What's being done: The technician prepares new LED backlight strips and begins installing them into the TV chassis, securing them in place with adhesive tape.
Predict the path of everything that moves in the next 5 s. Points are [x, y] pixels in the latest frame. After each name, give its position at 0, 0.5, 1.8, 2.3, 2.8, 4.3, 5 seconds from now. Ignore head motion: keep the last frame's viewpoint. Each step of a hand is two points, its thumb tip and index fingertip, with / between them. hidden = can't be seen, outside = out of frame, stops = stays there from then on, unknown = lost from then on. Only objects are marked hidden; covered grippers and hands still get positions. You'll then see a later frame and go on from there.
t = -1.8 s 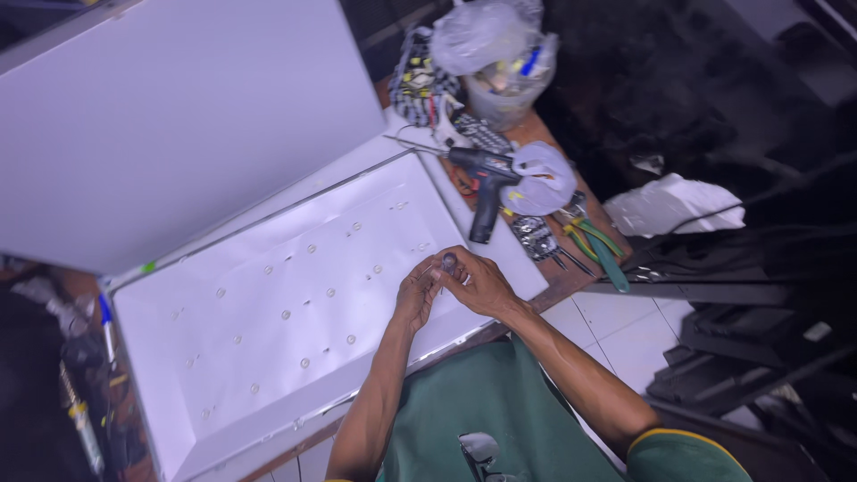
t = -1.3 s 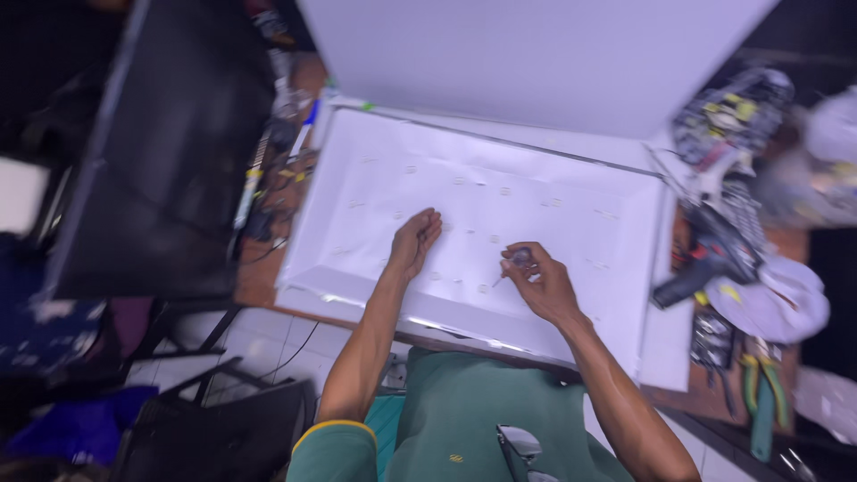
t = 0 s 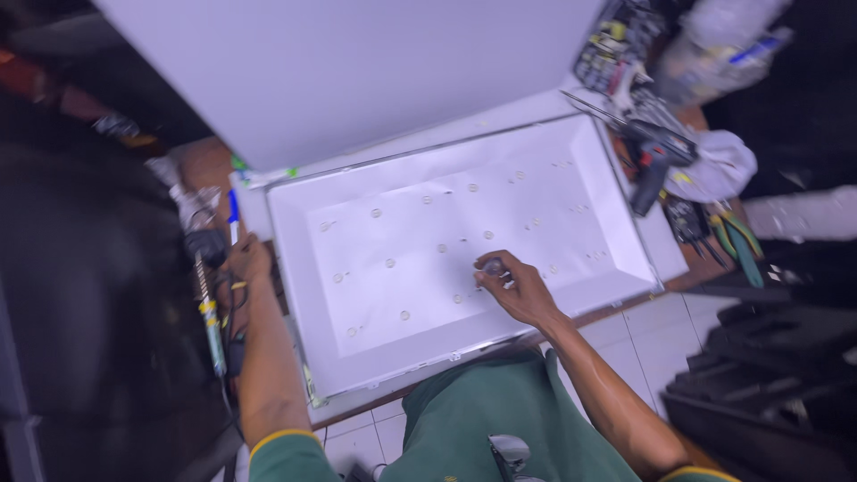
small clear-handled screwdriver: [491, 269] [534, 275] [772, 231] [770, 245] [760, 227] [622, 220] [636, 186]
left hand: [255, 235]/[252, 238] [245, 234]/[243, 238] [710, 204]/[715, 194] [716, 200]/[719, 191] [681, 214]/[683, 206] [626, 220]/[624, 221] [639, 183]/[640, 183]
right hand: [473, 276]/[475, 263] [522, 279]/[522, 269] [769, 235]/[765, 226] [770, 252]/[764, 239] [756, 236]/[754, 222] [691, 152]/[711, 121] [683, 163]/[701, 142]

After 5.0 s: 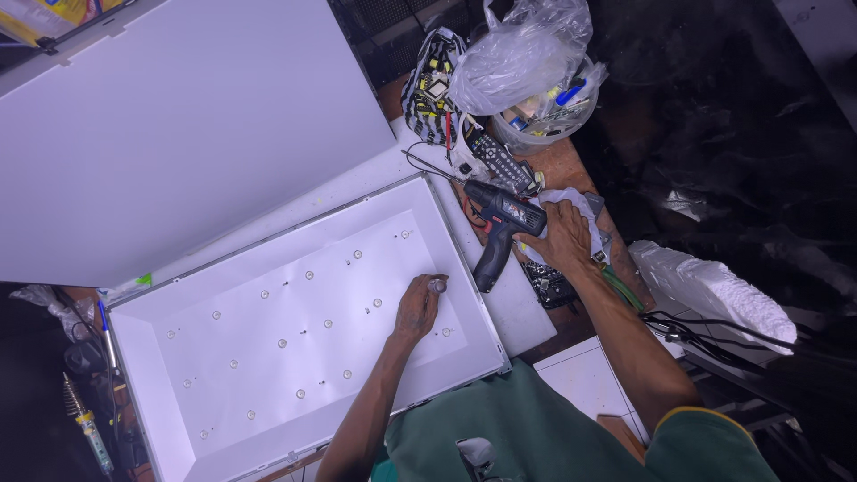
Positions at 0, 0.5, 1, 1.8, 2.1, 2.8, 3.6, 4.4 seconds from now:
small clear-handled screwdriver: [437, 285] [431, 297] [439, 324] [424, 343] [431, 350] [485, 344] [442, 374] [409, 350]
white plastic bag with yellow marks: [568, 222] [551, 234] [556, 219] [570, 228] stops
left hand: [438, 283]/[446, 280] [432, 295]/[439, 291] [437, 324]/[447, 320] [431, 347]/[434, 352] [432, 348]/[432, 355] [485, 339]/[485, 339] [428, 370]/[430, 351] [365, 378]/[359, 360]
right hand: [517, 236]/[543, 206] [521, 222]/[542, 185] [544, 235]/[579, 206] [421, 365]/[414, 341] [416, 377]/[414, 352] [488, 383]/[489, 360] [439, 381]/[442, 361] [411, 356]/[408, 344]

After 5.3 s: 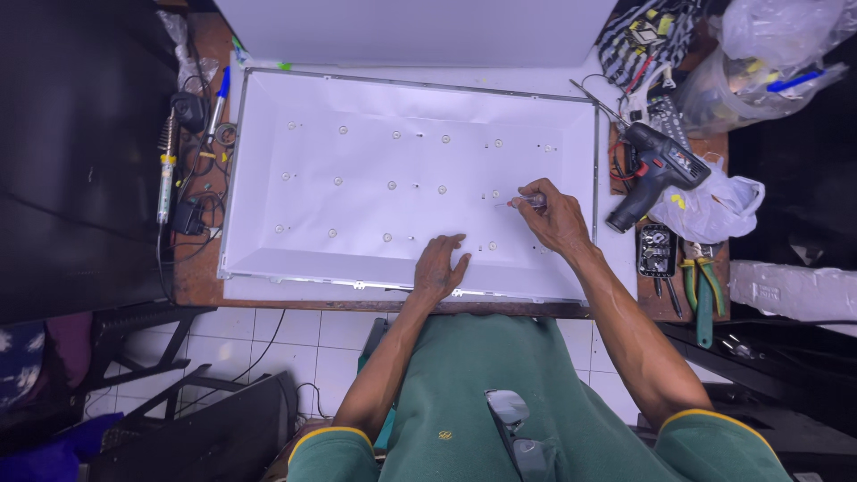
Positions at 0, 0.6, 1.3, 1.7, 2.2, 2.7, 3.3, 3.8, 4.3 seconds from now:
small clear-handled screwdriver: [526, 201] [424, 232] [421, 232] [418, 232] [407, 229] [405, 221] [393, 235] [398, 229] [404, 223]
left hand: [466, 254]/[463, 237] [415, 250]/[398, 228] [413, 250]/[403, 228] [415, 250]/[402, 228] [415, 241]/[414, 233] [418, 233]/[412, 236] [413, 241]/[405, 239] stops
right hand: [518, 203]/[522, 195] [420, 238]/[419, 228] [418, 237]/[417, 229] [416, 238]/[417, 228] [414, 237]/[414, 234] [410, 237]/[412, 223] [402, 247]/[401, 239] [407, 249]/[393, 239] [417, 237]/[400, 226]

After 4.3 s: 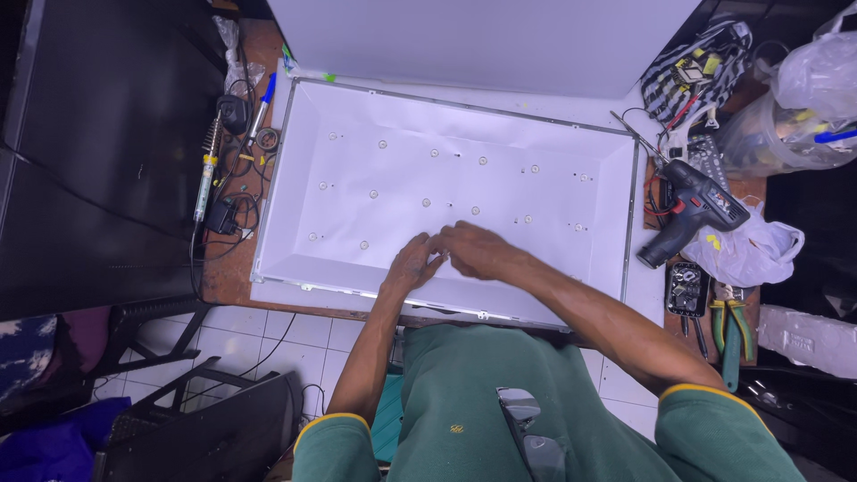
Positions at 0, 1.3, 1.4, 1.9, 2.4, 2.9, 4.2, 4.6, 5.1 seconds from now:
small clear-handled screwdriver: [442, 245] [459, 196] [460, 196] [456, 200] [450, 200] [442, 198] [445, 198] [452, 198] [471, 143]
left hand: [442, 260]/[437, 255] [451, 218]/[451, 202] [451, 217]/[451, 203] [451, 216]/[450, 205] [451, 210]/[449, 206] [449, 207]/[448, 208] [457, 207]/[449, 202] [449, 208]/[450, 205] [429, 184]/[437, 183]
right hand: [454, 260]/[438, 248] [463, 193]/[466, 184] [462, 191]/[474, 188] [459, 201]/[462, 197] [457, 199]/[463, 193] [455, 201]/[450, 196] [456, 203]/[450, 196] [463, 201]/[453, 194] [471, 147]/[469, 136]

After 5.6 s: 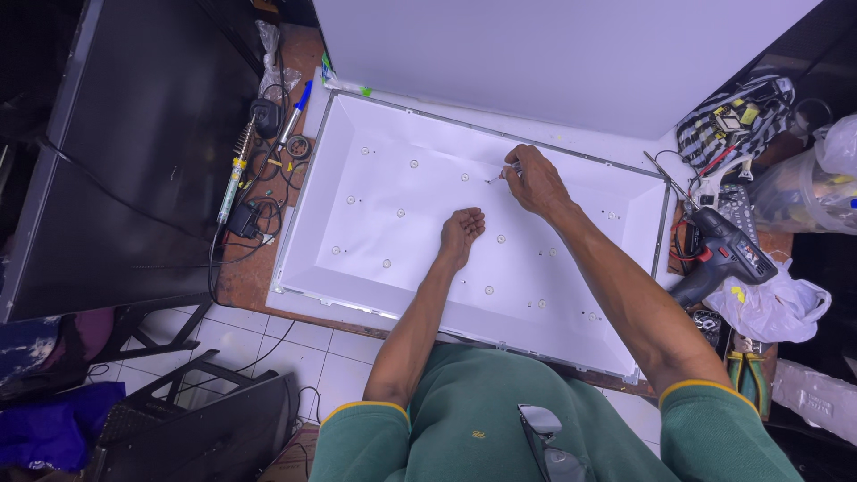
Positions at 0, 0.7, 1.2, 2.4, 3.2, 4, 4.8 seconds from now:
small clear-handled screwdriver: [510, 169] [510, 172] [499, 175] [493, 175] [498, 176] [572, 232] [636, 317]
left hand: [468, 215]/[479, 212] [496, 243]/[506, 242] [491, 242]/[501, 240] [476, 248]/[485, 245] [479, 248]/[488, 244] [512, 229]/[525, 232] [573, 314]/[585, 302]
right hand: [509, 171]/[509, 164] [514, 160]/[531, 168] [498, 169]/[510, 165] [497, 175]/[490, 158] [503, 179]/[502, 163] [577, 240]/[566, 216] [636, 320]/[635, 312]

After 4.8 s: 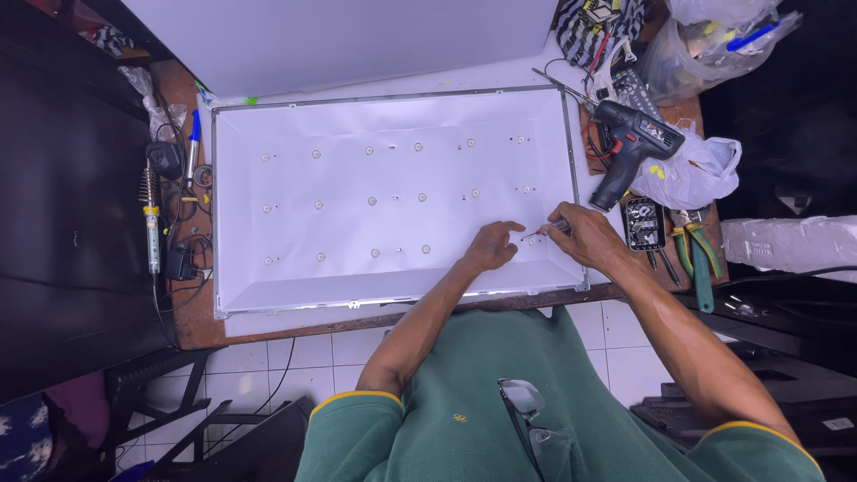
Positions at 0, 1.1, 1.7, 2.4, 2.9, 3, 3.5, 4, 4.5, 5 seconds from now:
small clear-handled screwdriver: [552, 226] [543, 238] [531, 231] [530, 230] [535, 228] [531, 230] [551, 151] [538, 128] [537, 124] [530, 119]
left hand: [513, 247]/[522, 231] [519, 244]/[523, 239] [522, 243]/[523, 239] [524, 242]/[524, 238] [525, 242]/[524, 239] [524, 242]/[524, 240] [525, 231]/[522, 234] [510, 206]/[516, 215] stops
right hand: [551, 229]/[551, 222] [548, 230]/[565, 229] [539, 242]/[529, 218] [543, 236]/[544, 210] [543, 237]/[534, 214] [543, 232]/[545, 212] [559, 158]/[555, 148] [544, 130]/[544, 119] [544, 131]/[540, 122] [531, 110]/[548, 119]

